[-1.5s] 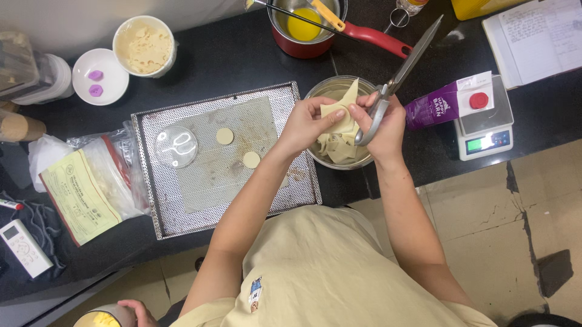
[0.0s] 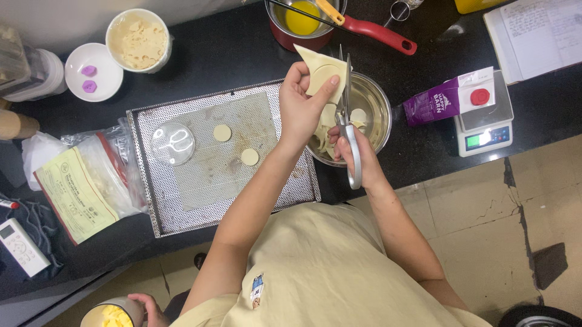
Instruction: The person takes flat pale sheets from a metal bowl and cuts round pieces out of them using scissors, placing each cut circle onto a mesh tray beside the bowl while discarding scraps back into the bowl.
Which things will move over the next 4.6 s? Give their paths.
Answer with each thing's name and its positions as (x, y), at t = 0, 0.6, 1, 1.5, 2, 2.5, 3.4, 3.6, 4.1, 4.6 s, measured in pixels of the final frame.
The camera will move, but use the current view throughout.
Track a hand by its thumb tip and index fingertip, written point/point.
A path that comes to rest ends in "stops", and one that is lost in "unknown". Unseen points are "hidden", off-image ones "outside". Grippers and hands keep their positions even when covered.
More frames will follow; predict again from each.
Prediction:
grey-handled metal scissors: (346, 123) (348, 122) (350, 121) (356, 123) (368, 130) (353, 130) (355, 128) (354, 127) (355, 127) (360, 135)
flat pale dough sheet: (326, 74) (326, 75) (327, 74) (328, 75) (319, 67) (324, 71) (337, 85) (339, 86) (338, 86) (337, 93)
left hand: (334, 77)/(323, 68) (337, 79)/(325, 69) (338, 76)/(325, 68) (335, 80)/(328, 65) (325, 73)/(318, 58) (331, 70)/(337, 69) (348, 85)/(348, 89) (351, 83)/(352, 87) (350, 87)/(348, 92) (346, 95)/(349, 98)
right hand: (339, 137)/(330, 134) (343, 137)/(335, 136) (342, 136)/(334, 135) (351, 138)/(345, 141) (368, 148)/(352, 147) (353, 149)/(342, 147) (351, 145)/(341, 140) (349, 140)/(338, 136) (350, 143)/(342, 140) (367, 153)/(348, 155)

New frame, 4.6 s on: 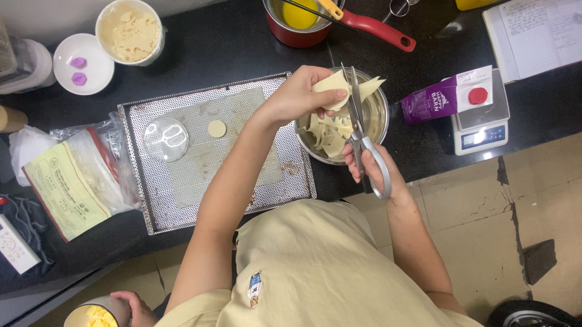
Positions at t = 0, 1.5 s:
right hand: (364, 151)/(345, 153) (353, 154)/(348, 155)

